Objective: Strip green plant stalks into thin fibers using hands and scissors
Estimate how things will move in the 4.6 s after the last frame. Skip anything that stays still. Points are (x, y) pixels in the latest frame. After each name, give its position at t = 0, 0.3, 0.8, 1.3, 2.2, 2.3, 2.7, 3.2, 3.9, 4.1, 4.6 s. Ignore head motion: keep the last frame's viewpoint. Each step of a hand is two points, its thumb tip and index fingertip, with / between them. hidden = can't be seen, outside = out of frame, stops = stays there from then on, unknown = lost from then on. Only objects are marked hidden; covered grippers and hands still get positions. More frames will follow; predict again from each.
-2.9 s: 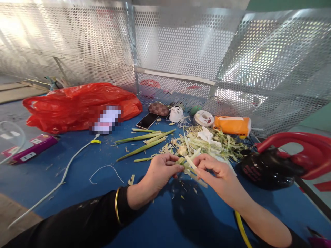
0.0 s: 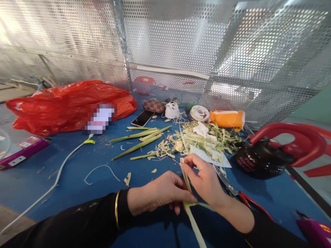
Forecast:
pale green woven leaf strips: (188, 200) (184, 179) (180, 172) (181, 172) (179, 162) (180, 161) (180, 160) (180, 164) (171, 179) (170, 180) (176, 191)
left hand: (198, 201)/(191, 206) (190, 174)/(189, 179) (184, 163)/(184, 170) (185, 164)/(183, 175) (183, 160)/(181, 165) (187, 165)/(185, 165) (184, 162)/(181, 156) (183, 162)/(181, 158) (177, 180)/(174, 181) (176, 182)/(172, 184) (183, 189)/(181, 198)
right hand: (183, 164)/(184, 167) (189, 156)/(188, 159) (186, 158)/(189, 163) (190, 155)/(192, 158) (170, 175)/(170, 183) (172, 173)/(174, 183) (176, 177)/(181, 187) (171, 178)/(170, 186) (175, 168)/(174, 175) (175, 168)/(175, 176) (179, 170)/(177, 169)

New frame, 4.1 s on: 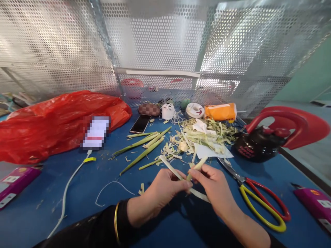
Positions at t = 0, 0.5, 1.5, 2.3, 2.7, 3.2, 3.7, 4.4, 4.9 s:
pale green woven leaf strips: (187, 182) (195, 192) (200, 205) (181, 171) (179, 167) (186, 174) (188, 174) (192, 184) (196, 192)
left hand: (194, 184)/(191, 186) (201, 188)/(200, 197) (212, 206)/(207, 215) (190, 172)/(188, 171) (186, 167)/(185, 168) (187, 166)/(186, 172) (189, 173)/(188, 173) (195, 176)/(193, 185) (200, 188)/(200, 196)
right hand: (188, 169)/(190, 177) (193, 170)/(190, 170) (190, 176)/(193, 181) (192, 173)/(196, 184) (197, 171)/(207, 185) (193, 173)/(192, 176) (192, 174)/(195, 182) (199, 168)/(195, 168) (192, 176)/(193, 181)

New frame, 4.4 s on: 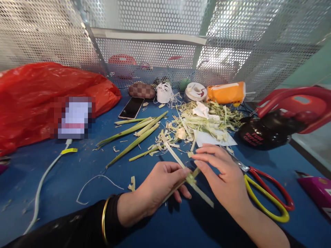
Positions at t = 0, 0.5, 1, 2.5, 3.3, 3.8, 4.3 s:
pale green woven leaf strips: (190, 179) (194, 189) (192, 179) (181, 158) (182, 159) (185, 165) (181, 165)
left hand: (194, 170)/(191, 180) (199, 184)/(199, 193) (197, 173)/(193, 182) (186, 157)/(186, 160) (190, 165)/(184, 158) (195, 171)/(190, 167) (191, 165)/(183, 165)
right hand: (199, 161)/(194, 160) (190, 170)/(191, 176) (206, 155)/(204, 152) (189, 174)/(191, 179) (187, 174)/(189, 186) (194, 159)/(193, 165) (194, 162)/(194, 174)

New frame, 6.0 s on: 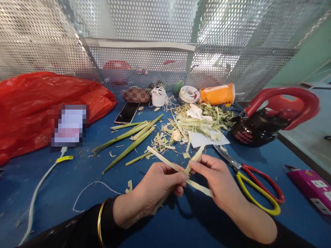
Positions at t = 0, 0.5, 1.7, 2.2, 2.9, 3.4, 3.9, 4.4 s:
pale green woven leaf strips: (186, 175) (187, 187) (194, 194) (181, 168) (179, 164) (178, 161) (177, 164) (181, 169)
left hand: (192, 176)/(189, 177) (191, 186)/(188, 197) (198, 192)/(194, 203) (184, 162)/(185, 171) (184, 169)/(184, 168) (180, 162)/(180, 164) (182, 163)/(180, 165) (186, 168)/(184, 169)
right hand: (189, 162)/(193, 172) (185, 168)/(183, 166) (184, 169)/(188, 177) (194, 162)/(197, 172) (181, 180)/(171, 181) (188, 184)/(174, 181) (191, 165)/(188, 165) (190, 164)/(192, 174)

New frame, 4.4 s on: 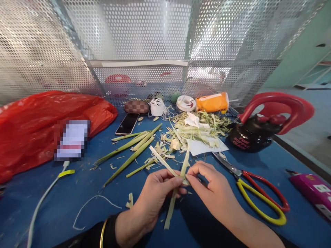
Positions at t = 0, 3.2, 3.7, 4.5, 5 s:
pale green woven leaf strips: (182, 179) (153, 177) (159, 167) (170, 182) (174, 189)
scissors with red and yellow handles: (243, 179) hidden (219, 192) (223, 183) (223, 183)
left hand: (186, 178)/(184, 178) (163, 167)/(158, 168) (161, 163)/(165, 154) (169, 165)/(177, 181) (182, 183)/(182, 190)

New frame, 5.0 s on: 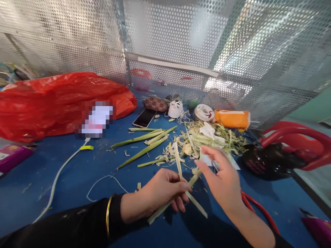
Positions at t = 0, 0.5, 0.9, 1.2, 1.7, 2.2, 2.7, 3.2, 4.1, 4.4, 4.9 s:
pale green woven leaf strips: (184, 189) (179, 182) (171, 170) (170, 169) (180, 174) (183, 173) (182, 170) (174, 161) (186, 172) (181, 168) (184, 172)
left hand: (193, 186)/(191, 193) (185, 180)/(188, 186) (176, 164)/(179, 165) (174, 165)/(177, 166) (185, 169)/(185, 177) (184, 172)/(187, 174) (186, 172)/(184, 171) (176, 161)/(176, 157) (193, 181)/(188, 178) (185, 168)/(183, 168) (186, 173)/(182, 171)
right hand: (199, 159)/(199, 150) (188, 188)/(179, 188) (177, 195)/(169, 189) (177, 196)/(167, 192) (191, 169)/(190, 178) (186, 165)/(190, 176) (187, 164)/(190, 175) (187, 179)/(179, 172) (188, 167)/(192, 178) (193, 171)/(191, 163) (193, 175)/(190, 177)

